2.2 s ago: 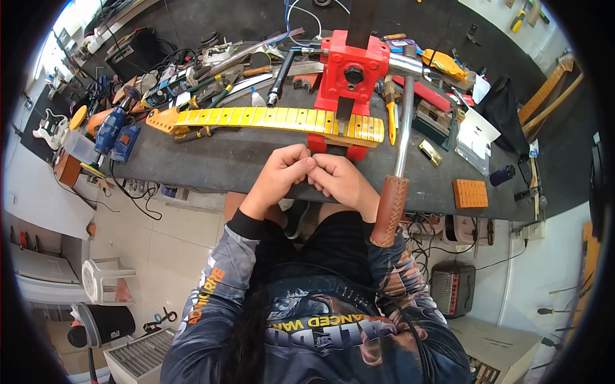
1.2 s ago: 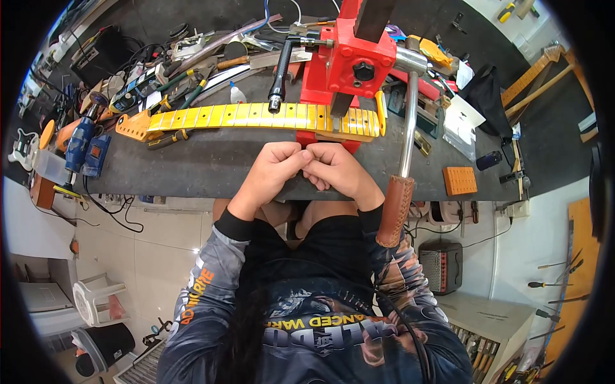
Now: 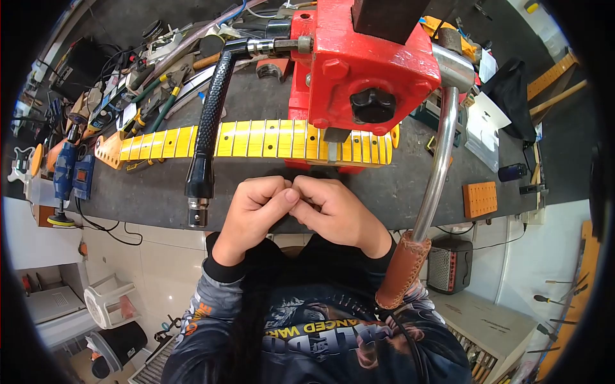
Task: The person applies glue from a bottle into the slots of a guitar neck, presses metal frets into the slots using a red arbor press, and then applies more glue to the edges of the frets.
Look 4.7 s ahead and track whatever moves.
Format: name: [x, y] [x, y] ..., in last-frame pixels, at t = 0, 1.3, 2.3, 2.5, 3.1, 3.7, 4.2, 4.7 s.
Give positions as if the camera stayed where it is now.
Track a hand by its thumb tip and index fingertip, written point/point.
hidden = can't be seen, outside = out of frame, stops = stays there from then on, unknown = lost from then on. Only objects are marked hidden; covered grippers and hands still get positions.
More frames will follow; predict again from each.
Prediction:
left hand: [295, 192]/[289, 211] [294, 193]/[282, 214] [292, 211]/[287, 215] [292, 210]/[287, 215] [290, 205]/[280, 216] [288, 199]/[276, 215] stops
right hand: [286, 207]/[303, 205] [287, 207]/[303, 209] [289, 217]/[296, 216] stops

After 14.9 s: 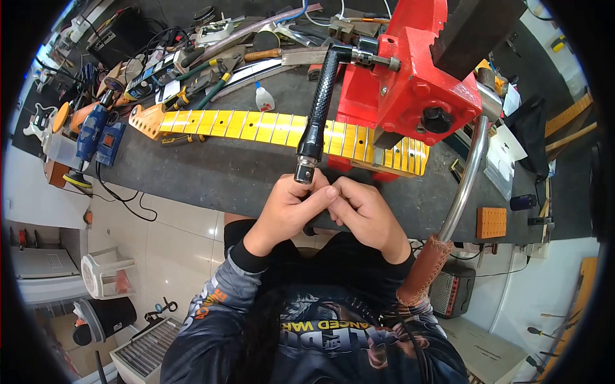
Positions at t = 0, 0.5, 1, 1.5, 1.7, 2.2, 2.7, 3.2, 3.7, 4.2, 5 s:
black ratchet wrench: [320, 106] [320, 106] [320, 106] [320, 106] [320, 106] [320, 106] [342, 61] [337, 73] [327, 81] [308, 103] [308, 103]
left hand: [334, 191]/[326, 203] [335, 191]/[328, 203] [333, 192]/[317, 206] [334, 192]/[315, 207] [334, 191]/[314, 207] [314, 197]/[293, 181] [321, 211]/[334, 136] [319, 189]/[347, 174] [349, 174]/[366, 182] [334, 213]/[347, 201] [331, 222]/[343, 207]
right hand: [327, 197]/[335, 207] [327, 197]/[335, 207] [327, 199]/[337, 206] [327, 200]/[337, 205] [327, 200]/[337, 206] [390, 219]/[378, 232] [417, 239]/[465, 194] [378, 246]/[381, 231] [398, 250]/[410, 241] [332, 291]/[332, 255] [352, 230]/[351, 206]

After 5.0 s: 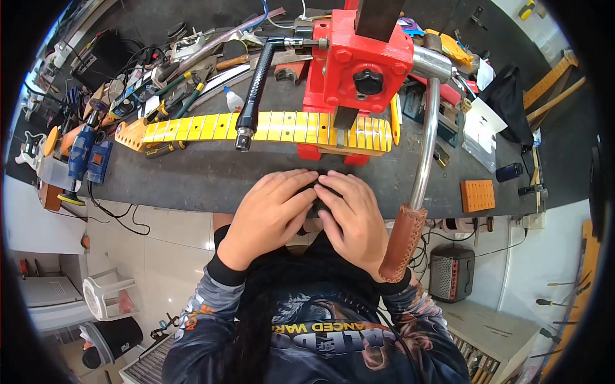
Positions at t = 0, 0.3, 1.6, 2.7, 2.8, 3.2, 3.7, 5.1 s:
black ratchet wrench: [256, 91] [256, 91] [256, 91] [256, 91] [256, 91] [256, 91] [256, 91] [256, 37]
left hand: [305, 208]/[314, 192] [310, 201]/[316, 189] [307, 198]/[313, 181] [303, 189]/[306, 180] [303, 189]/[306, 179] [305, 191]/[306, 183] [305, 192]/[305, 185] [229, 15]/[264, 20]
right hand: [327, 214]/[321, 188] [325, 200]/[321, 189] [324, 205]/[314, 188] [323, 198]/[317, 183] [322, 197]/[317, 183] [322, 197]/[318, 184] [322, 198]/[318, 186] [387, 216]/[389, 209]

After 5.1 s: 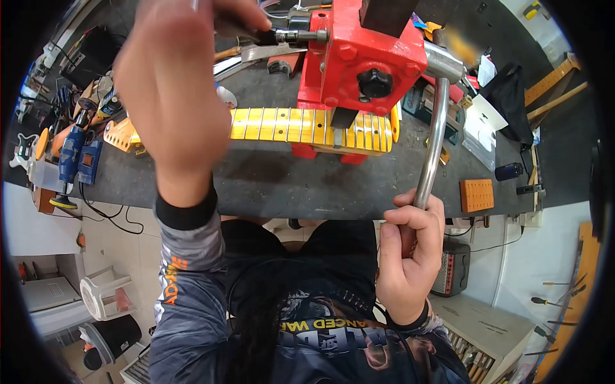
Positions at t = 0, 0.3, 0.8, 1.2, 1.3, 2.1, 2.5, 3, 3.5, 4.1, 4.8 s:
yellow maple guitar neck: [252, 125] [252, 125] [255, 132] [229, 136] [225, 136] [236, 163] [227, 217] [226, 226] [225, 224] [253, 228] [247, 217]
black ratchet wrench: [240, 29] [264, 39] [274, 63] stops
steel press lever with brown leather grip: [430, 168] [433, 168] [436, 176] [585, 122] [491, 19] [454, 62] stops
left hand: [201, 4]/[252, 8] [283, 5]/[286, 40] [255, 148]/[287, 109] [235, 136]/[295, 114] [235, 135]/[295, 114] [201, 168]/[262, 139] [179, 211]/[239, 180] [177, 217]/[236, 188] [176, 217]/[230, 189] [225, 230]/[254, 208] [233, 222]/[255, 211]
right hand: [387, 223]/[389, 217] [390, 227]/[394, 220] [389, 230]/[397, 215] [579, 228]/[558, 83] unknown

